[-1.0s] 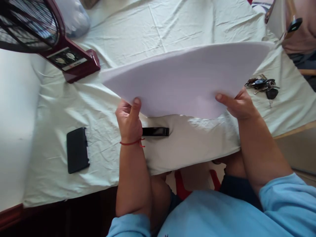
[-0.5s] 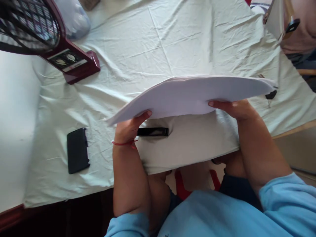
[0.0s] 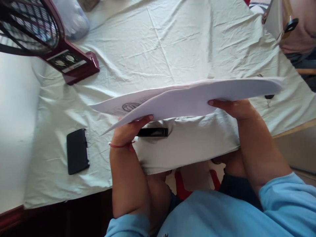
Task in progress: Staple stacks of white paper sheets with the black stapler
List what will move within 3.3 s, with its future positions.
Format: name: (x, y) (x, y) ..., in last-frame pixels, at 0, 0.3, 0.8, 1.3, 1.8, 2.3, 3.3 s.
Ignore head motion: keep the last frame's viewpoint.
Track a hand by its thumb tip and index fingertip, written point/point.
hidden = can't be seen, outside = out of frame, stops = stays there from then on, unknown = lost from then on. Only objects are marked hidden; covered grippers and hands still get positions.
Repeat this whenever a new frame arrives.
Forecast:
stack of white paper sheets: (187, 99) (186, 90) (190, 72) (192, 69) (193, 62) (192, 89) (192, 88)
black stapler: (152, 132) (152, 132) (152, 132) (152, 132) (152, 132) (152, 132) (153, 125)
right hand: (205, 104)/(215, 93) (204, 102)/(211, 92) (211, 91)/(218, 85) (213, 90)/(220, 84) (214, 88)/(222, 82) (208, 98)/(213, 93) (209, 99)/(212, 94)

